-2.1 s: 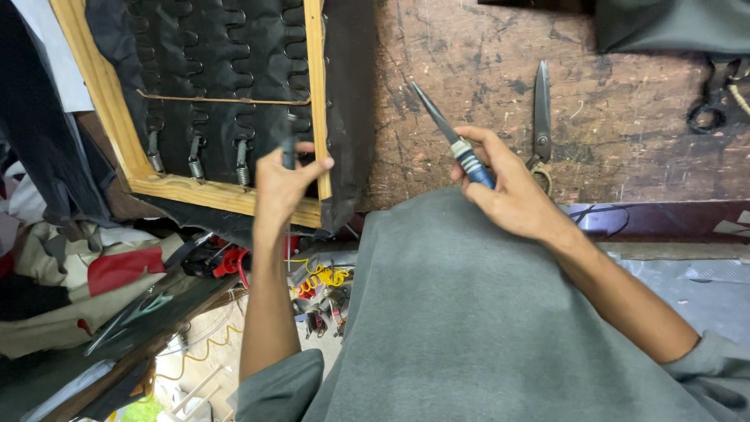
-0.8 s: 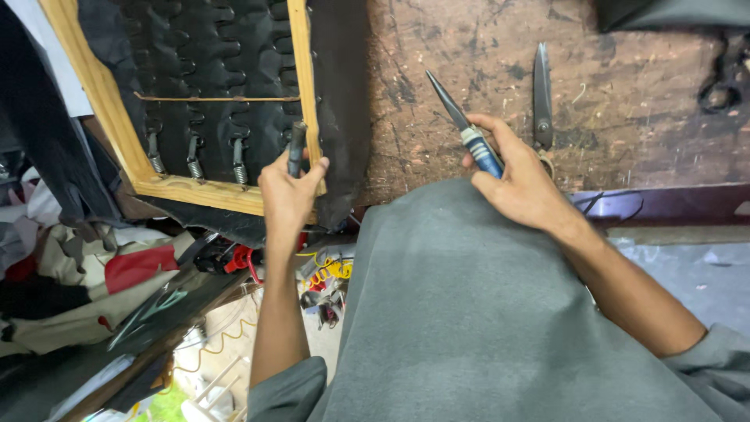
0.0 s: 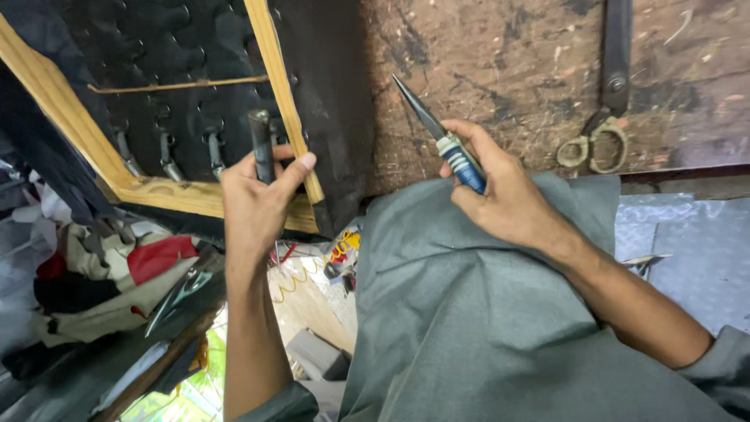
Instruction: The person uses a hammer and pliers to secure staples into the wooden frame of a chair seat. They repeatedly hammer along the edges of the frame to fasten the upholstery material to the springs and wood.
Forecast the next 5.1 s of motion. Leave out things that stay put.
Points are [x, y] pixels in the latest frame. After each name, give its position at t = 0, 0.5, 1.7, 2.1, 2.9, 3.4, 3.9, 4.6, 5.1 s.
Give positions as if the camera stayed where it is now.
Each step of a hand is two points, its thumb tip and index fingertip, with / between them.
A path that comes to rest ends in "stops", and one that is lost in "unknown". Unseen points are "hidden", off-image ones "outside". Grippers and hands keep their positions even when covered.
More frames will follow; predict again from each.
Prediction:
blue-handled needle-nose pliers: [449, 145] [450, 139] [448, 140] [420, 176] [404, 212] [397, 222] [405, 214] [398, 219] [400, 218]
dark-handled screwdriver with metal cap: [265, 162] [262, 160] [278, 157] [269, 140] [275, 141] [277, 145] [280, 148] [167, 296] [281, 295]
left hand: [309, 157]/[297, 156] [311, 164]/[297, 146] [311, 142]/[305, 160] [317, 134]/[308, 137] [321, 139]/[315, 138] [322, 141]/[317, 137] [321, 146]/[316, 142] [189, 270]/[209, 272] [321, 260]/[300, 282]
right hand: [460, 185]/[446, 121] [462, 183]/[448, 117] [459, 184]/[449, 118] [441, 214]/[411, 157] [413, 238]/[398, 239] [407, 242]/[387, 237] [416, 225]/[390, 228] [409, 228]/[396, 230] [405, 232]/[395, 231]

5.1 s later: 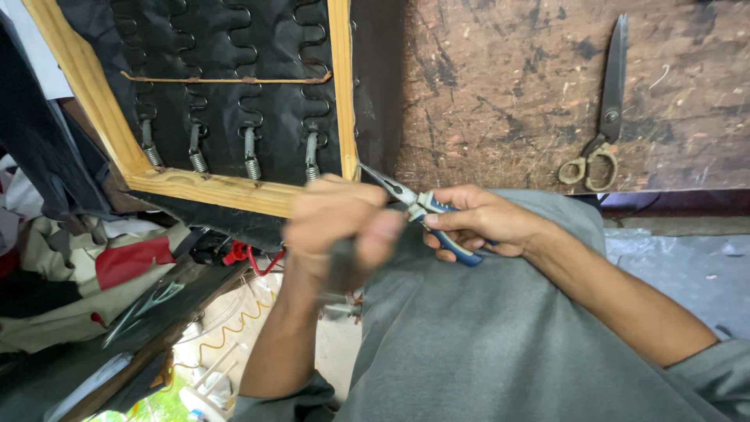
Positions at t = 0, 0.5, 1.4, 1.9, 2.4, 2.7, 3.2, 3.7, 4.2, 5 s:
blue-handled needle-nose pliers: [423, 207] [573, 184] [552, 238] outside [574, 180] [555, 178] [557, 181] [522, 182] [519, 181] [515, 193]
dark-handled screwdriver with metal cap: [346, 246] [441, 246] [407, 215] [231, 192] [234, 194] [284, 211] [227, 201] [236, 265] [261, 267] [411, 273]
left hand: [392, 214]/[362, 237] [467, 238]/[461, 233] [424, 203]/[419, 205] [226, 173]/[248, 189] [199, 170]/[229, 190] [293, 183]/[312, 203] [214, 171]/[244, 201] [234, 231]/[258, 260] [258, 237]/[279, 262] [433, 259]/[429, 255]
right hand: [428, 221]/[416, 220] [558, 233]/[575, 142] [571, 212]/[645, 127] [648, 170]/[721, 106] [550, 240]/[575, 125] [538, 241]/[556, 135] [539, 243]/[557, 136] [518, 243]/[515, 141] [517, 241]/[512, 143] [516, 246]/[514, 163]

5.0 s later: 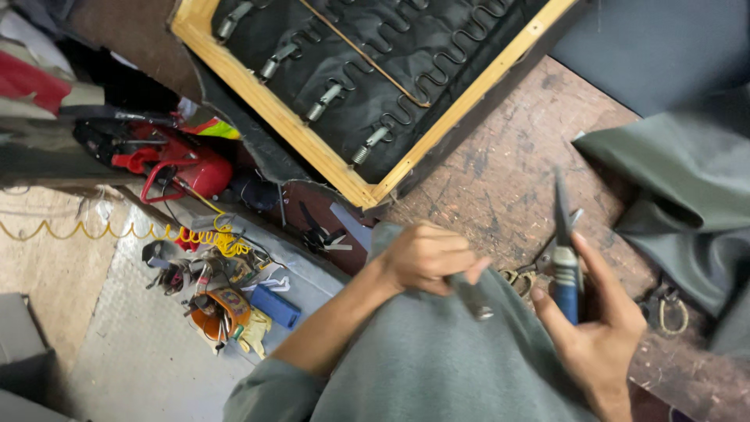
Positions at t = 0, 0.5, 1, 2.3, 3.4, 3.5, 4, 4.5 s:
blue-handled needle-nose pliers: [565, 260] [536, 297] [567, 280] hidden [559, 272] [560, 264] [592, 260] [556, 260]
dark-handled screwdriver with metal cap: [445, 272] [453, 246] [303, 152] hidden [359, 218] [332, 206] [331, 207] [398, 276]
left hand: [481, 270]/[464, 268] [483, 237]/[464, 243] [314, 120]/[315, 154] [489, 184]/[499, 165] [386, 202]/[391, 201] [363, 181]/[370, 186] [351, 178]/[345, 204] [431, 262]/[409, 279]
right hand: [537, 294]/[581, 242] [515, 319]/[544, 292] [527, 282]/[585, 239] [437, 219]/[445, 170] [525, 282]/[568, 238] [537, 295]/[584, 255] [556, 291]/[609, 244] [529, 291]/[569, 243]

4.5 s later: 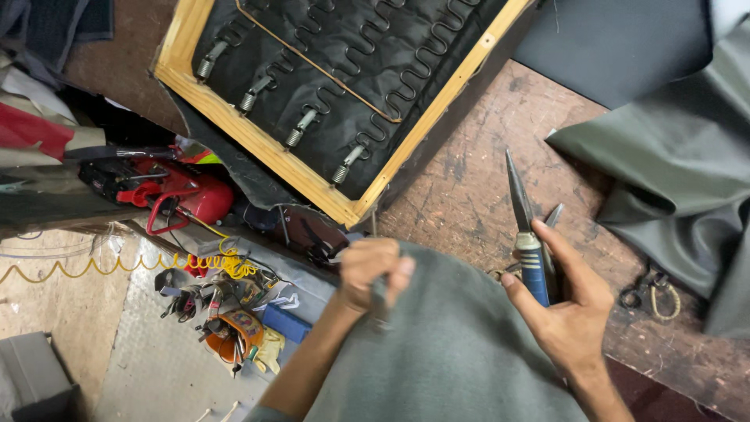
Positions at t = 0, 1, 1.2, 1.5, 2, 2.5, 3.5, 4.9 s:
blue-handled needle-nose pliers: [529, 243] [489, 254] [466, 321] [454, 297] [436, 287] [564, 247] [507, 251] [434, 299]
dark-handled screwdriver with metal cap: [379, 275] [370, 232] [377, 242] [388, 233] [380, 234] [287, 146] [296, 223] [390, 267]
left hand: [408, 258]/[391, 277] [397, 212]/[381, 233] [411, 221]/[388, 240] [420, 220]/[397, 236] [415, 225]/[406, 233] [287, 117]/[290, 144] [310, 198]/[315, 212] [418, 259]/[403, 273]
right hand: [507, 276]/[538, 224] [493, 291]/[495, 254] [444, 332]/[434, 332] [455, 311]/[433, 288] [455, 313]/[416, 288] [540, 280]/[588, 223] [496, 289]/[515, 230] [453, 330]/[419, 320]

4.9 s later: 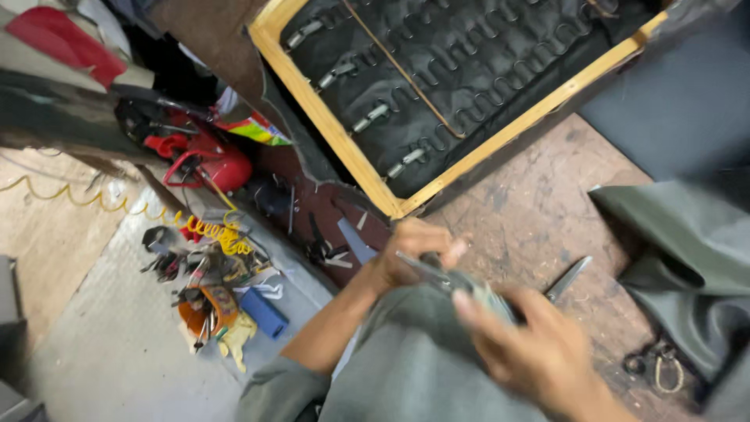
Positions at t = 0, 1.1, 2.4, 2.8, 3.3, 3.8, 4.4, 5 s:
blue-handled needle-nose pliers: [475, 293] [568, 284] [513, 288] [529, 315] [460, 285] [610, 263] [513, 267] [508, 268]
dark-handled screwdriver with metal cap: [427, 258] [352, 165] [452, 298] [442, 283] [416, 250] [342, 153] [364, 222] [398, 254]
left hand: [456, 257]/[437, 267] [376, 145]/[363, 173] [472, 311]/[475, 301] [469, 279]/[458, 285] [450, 242]/[422, 253] [348, 121]/[342, 146] [420, 211]/[401, 194] [411, 250]/[415, 244]
right hand: [482, 329]/[461, 306] [543, 304]/[579, 261] [497, 321]/[520, 266] [513, 334]/[551, 286] [476, 327]/[451, 286] [562, 294]/[632, 241] [506, 297]/[510, 256] [503, 294]/[507, 253]

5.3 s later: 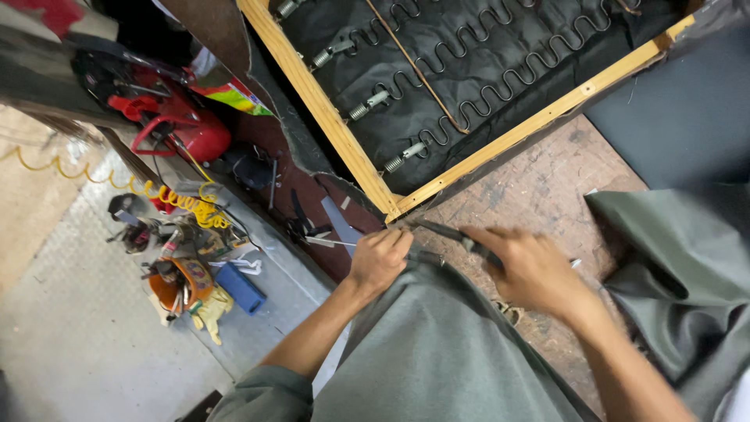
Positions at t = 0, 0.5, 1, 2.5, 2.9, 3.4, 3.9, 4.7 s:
blue-handled needle-nose pliers: [469, 243] [451, 205] [476, 217] [473, 268] [503, 262] [490, 255] [442, 202] [469, 249]
right hand: [493, 262]/[463, 225] [479, 196]/[472, 191] [488, 220]/[481, 203] [484, 257]/[487, 285] [497, 281]/[514, 285] [508, 274]/[490, 241] [463, 187]/[451, 180] [472, 262]/[488, 250]

